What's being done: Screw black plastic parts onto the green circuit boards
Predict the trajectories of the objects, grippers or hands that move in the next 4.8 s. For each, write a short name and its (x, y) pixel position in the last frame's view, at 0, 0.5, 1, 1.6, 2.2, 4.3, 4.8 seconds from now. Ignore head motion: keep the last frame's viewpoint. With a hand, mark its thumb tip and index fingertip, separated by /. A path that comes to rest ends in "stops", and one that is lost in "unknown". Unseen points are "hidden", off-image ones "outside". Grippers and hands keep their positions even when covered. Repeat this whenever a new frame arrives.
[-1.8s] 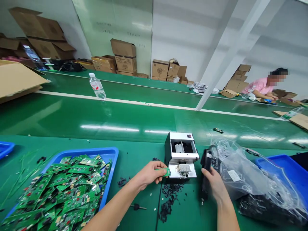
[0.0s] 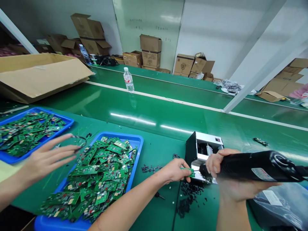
black electric screwdriver: (250, 167) (246, 166) (240, 163) (263, 178) (255, 179) hidden hidden
small green circuit board: (190, 173) (190, 173) (190, 173) (192, 173) (194, 174) (171, 146) (182, 138)
left hand: (191, 172)/(190, 172) (192, 173)/(190, 172) (192, 173)/(189, 172) (194, 173)/(189, 173) (194, 173)/(189, 172) (177, 147)/(177, 144) (150, 140)/(154, 134)
right hand: (292, 188)/(223, 153) (285, 185)/(220, 152) (273, 181)/(214, 157) outside/(232, 164) (296, 206)/(229, 168) unknown

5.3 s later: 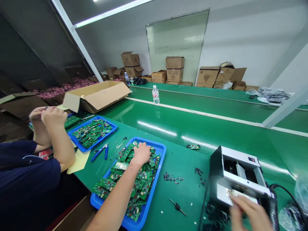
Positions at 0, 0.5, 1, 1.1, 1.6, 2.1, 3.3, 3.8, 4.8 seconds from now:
black electric screwdriver: (273, 212) (273, 212) (273, 212) (273, 212) (273, 212) (273, 212) (273, 212) (273, 212) outside
small green circuit board: hidden (161, 143) (182, 163) (182, 164) (184, 170) (184, 166) (183, 173) (209, 188) (215, 191)
left hand: (150, 152)/(150, 151) (159, 144)/(159, 144) (182, 163)/(183, 163) (183, 164)/(182, 164) (191, 173)/(185, 169) (190, 171)/(186, 167) (185, 173)/(185, 173) (209, 186)/(205, 186) (217, 189)/(214, 191)
right hand: (231, 204)/(230, 194) (177, 183)/(178, 178) (184, 186)/(179, 185) (184, 185)/(180, 183) (190, 179)/(186, 180) (190, 175)/(192, 171) (190, 178)/(188, 177) (273, 209)/(280, 213) unknown

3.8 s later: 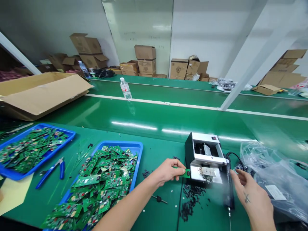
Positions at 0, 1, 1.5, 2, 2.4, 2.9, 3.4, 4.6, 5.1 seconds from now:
black electric screwdriver: (228, 184) (277, 184) (261, 181) (252, 174) (235, 161) (229, 161) (256, 178) (251, 179) (241, 175)
small green circuit board: (185, 173) (190, 173) (191, 174) (192, 175) stops
left hand: (185, 172)/(182, 172) (191, 172)/(190, 173) (191, 172)/(190, 174) (192, 173)/(192, 174) stops
right hand: (229, 172)/(234, 173) outside/(263, 165) (305, 210)/(230, 170) outside/(230, 162) (281, 183)/(214, 154) (266, 180)/(206, 158) outside/(226, 168) outside/(228, 170) (301, 209)/(218, 167)

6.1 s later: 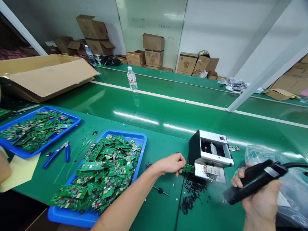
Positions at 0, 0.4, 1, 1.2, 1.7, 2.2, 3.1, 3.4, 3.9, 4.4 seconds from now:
black electric screwdriver: (254, 181) (230, 187) stops
small green circuit board: (188, 169) (183, 169) (186, 185) (188, 187) (190, 193) (189, 194) (191, 194) (191, 192) stops
left hand: (186, 166)/(184, 166) (187, 167)/(183, 163) (191, 191)/(193, 186) (192, 192)/(192, 188) (197, 193)/(194, 192) (196, 197)/(192, 194) (194, 197)/(195, 197) (194, 195)/(196, 196) (196, 193)/(196, 194) (197, 194)/(197, 194)
right hand: (283, 181)/(247, 167) (227, 175)/(230, 183) (204, 202)/(203, 201) (196, 201)/(195, 200) (196, 199)/(194, 199) (198, 203)/(195, 198) (200, 199)/(196, 197) stops

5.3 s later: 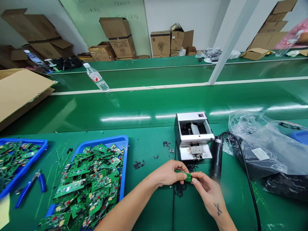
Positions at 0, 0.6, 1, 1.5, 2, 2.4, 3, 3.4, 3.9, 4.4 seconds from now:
black electric screwdriver: (217, 160) (217, 160) (223, 157) (270, 162) (251, 154) (240, 158) (211, 145) (202, 143) (212, 156) (234, 153)
small green circuit board: (185, 176) (179, 169) (175, 158) (175, 157) (174, 158) stops
left hand: (188, 177)/(189, 176) (183, 169)/(183, 169) (180, 156)/(179, 156) (183, 154)/(179, 154) stops
right hand: (193, 180)/(190, 176) (225, 165)/(225, 159) (220, 153)/(219, 149) outside/(258, 144) (294, 167)/(236, 131) (295, 178)/(226, 136) (275, 156)/(210, 122) (258, 153)/(202, 127) (281, 172)/(211, 134) (289, 171)/(228, 134)

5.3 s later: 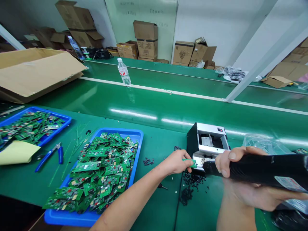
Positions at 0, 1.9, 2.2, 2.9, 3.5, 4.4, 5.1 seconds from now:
black electric screwdriver: (262, 171) hidden (228, 176) stops
small green circuit board: (192, 163) (174, 128) stops
small green circuit board: hidden hidden hidden (158, 142) (160, 147) (160, 161) (163, 164)
left hand: (194, 162)/(191, 163) (138, 138)/(140, 133) (126, 145)/(125, 142) (160, 143)/(161, 142) (164, 149)/(164, 148) (161, 162)/(164, 160) (164, 165)/(167, 161)

